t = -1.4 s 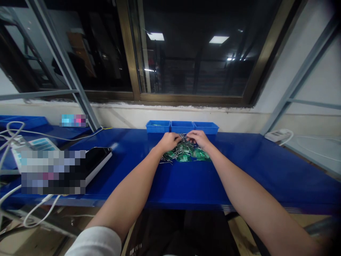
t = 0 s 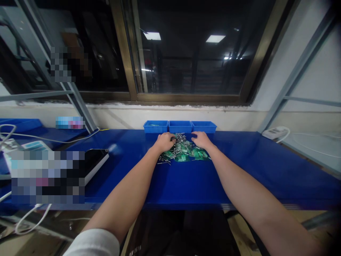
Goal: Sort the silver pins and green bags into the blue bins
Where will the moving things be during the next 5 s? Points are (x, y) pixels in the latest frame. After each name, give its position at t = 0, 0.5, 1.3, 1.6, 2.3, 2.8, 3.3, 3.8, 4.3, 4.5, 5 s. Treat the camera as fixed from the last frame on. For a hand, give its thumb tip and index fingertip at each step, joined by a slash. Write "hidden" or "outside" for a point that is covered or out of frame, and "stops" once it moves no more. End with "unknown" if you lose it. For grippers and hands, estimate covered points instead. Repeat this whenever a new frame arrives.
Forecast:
left hand: (175, 140)/(176, 138) (176, 141)/(176, 139) (172, 142)/(176, 142) (176, 143)/(177, 142) (175, 144)/(178, 142) (176, 142)/(180, 138) (180, 140)/(181, 133) (176, 138)/(177, 134) (176, 143)/(178, 145) stops
right hand: (192, 138)/(191, 134) (196, 137)/(194, 134) (196, 141)/(189, 141) (192, 139)/(188, 140) (184, 141)/(181, 140) (180, 142)/(179, 142) (183, 137)/(183, 138) (200, 125)/(200, 124) (191, 130)/(193, 127) (188, 133)/(190, 129) (185, 136)/(187, 133)

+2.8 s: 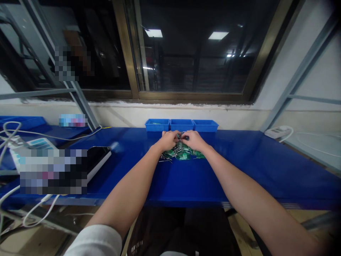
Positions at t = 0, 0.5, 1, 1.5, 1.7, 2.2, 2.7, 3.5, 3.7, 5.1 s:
left hand: (177, 140)/(181, 136) (181, 138)/(183, 131) (177, 136)/(178, 133) (177, 142)/(179, 143) (175, 142)/(180, 143) (174, 144)/(179, 144) (176, 142)/(181, 140) (172, 136)/(173, 136) (173, 142)/(173, 142) (171, 142)/(172, 144)
right hand: (182, 141)/(181, 141) (185, 135)/(184, 137) (201, 124)/(201, 122) (193, 129)/(194, 125) (190, 131)/(191, 128) (187, 134)/(188, 131) (185, 136)/(186, 134) (185, 137)/(186, 135) (185, 137)/(186, 136) (185, 137)/(184, 138)

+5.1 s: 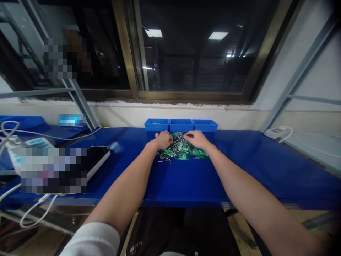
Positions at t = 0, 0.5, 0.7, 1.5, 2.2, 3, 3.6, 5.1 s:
silver pin: hidden hidden hidden hidden (177, 131) (185, 134) hidden hidden
left hand: (170, 142)/(172, 144) (170, 142)/(173, 144) (171, 140)/(174, 142) (169, 140)/(170, 140) (178, 127)/(180, 125) (178, 130)/(177, 131) (172, 131)/(171, 132) (174, 142)/(174, 142)
right hand: (184, 137)/(184, 138) (184, 137)/(183, 137) (184, 137)/(183, 137) (184, 137)/(183, 137) (180, 138)/(179, 138) (188, 136)/(188, 135) (201, 127)/(204, 123) (183, 139)/(183, 140)

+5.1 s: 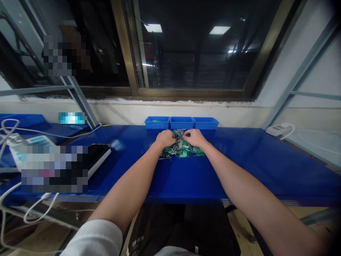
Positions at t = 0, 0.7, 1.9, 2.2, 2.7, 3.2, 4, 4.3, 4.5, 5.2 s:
silver pin: hidden hidden hidden hidden hidden (182, 131) (183, 130) (193, 132) (198, 127) hidden
left hand: (175, 140)/(174, 140) (175, 136)/(174, 135) (170, 133)/(170, 132) (173, 140)/(168, 140) (172, 142)/(169, 142) (180, 134)/(179, 133) (178, 131)/(180, 123) (169, 128)/(170, 126) (170, 130)/(171, 128) (175, 140)/(173, 138)
right hand: (184, 137)/(184, 138) (183, 134)/(181, 128) (200, 125)/(201, 120) (193, 130)/(193, 125) (191, 132)/(189, 129) (184, 132)/(182, 131) (187, 129)/(186, 131) (196, 125)/(195, 129) (202, 123)/(200, 124) (187, 134)/(187, 128)

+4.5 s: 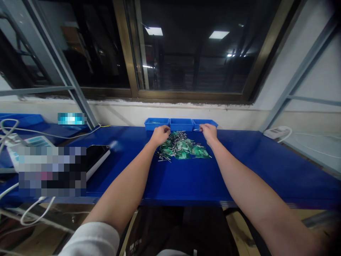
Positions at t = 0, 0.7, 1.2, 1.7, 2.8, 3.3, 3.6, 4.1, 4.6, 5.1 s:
silver pin: hidden hidden hidden hidden (181, 132) (194, 131) hidden hidden hidden hidden
left hand: (169, 132)/(170, 130) (174, 142)/(173, 140) (172, 141)/(173, 141) (171, 141)/(172, 139) (179, 135)/(180, 135) (170, 130)/(171, 129) (169, 135)/(171, 133) (169, 139)/(172, 139) (171, 141)/(173, 142) (178, 134)/(178, 135)
right hand: (201, 125)/(199, 127) (186, 136)/(187, 131) (183, 138)/(183, 135) (183, 138)/(183, 135) (184, 133)/(183, 132) (196, 127)/(195, 127) (199, 129)/(200, 123) (189, 137)/(187, 136) (186, 138)/(184, 137) (182, 136)/(181, 134)

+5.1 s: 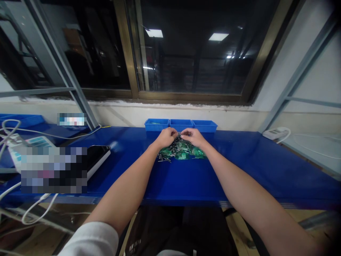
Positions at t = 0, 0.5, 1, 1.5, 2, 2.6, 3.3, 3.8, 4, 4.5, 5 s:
silver pin: (179, 134) (182, 133) (186, 119) hidden hidden hidden hidden hidden hidden hidden hidden
silver pin: hidden hidden hidden hidden hidden hidden (181, 135) (187, 134) (190, 135) hidden hidden
left hand: (178, 135)/(178, 136) (175, 134)/(175, 134) (172, 134)/(173, 134) (171, 136)/(171, 136) (169, 138)/(173, 136) (171, 139)/(170, 140) (177, 138)/(177, 140) (177, 133)/(177, 134) (176, 134)/(176, 135) (180, 140)/(178, 139) (178, 142)/(177, 141)
right hand: (182, 136)/(180, 135) (185, 134)/(186, 137) (188, 131)/(186, 122) (188, 134)/(187, 130) (184, 139)/(182, 138) (184, 139)/(182, 138) (183, 137)/(181, 137) (190, 130)/(190, 134) (193, 130)/(194, 133) (194, 133)/(195, 127) (186, 145)/(186, 142)

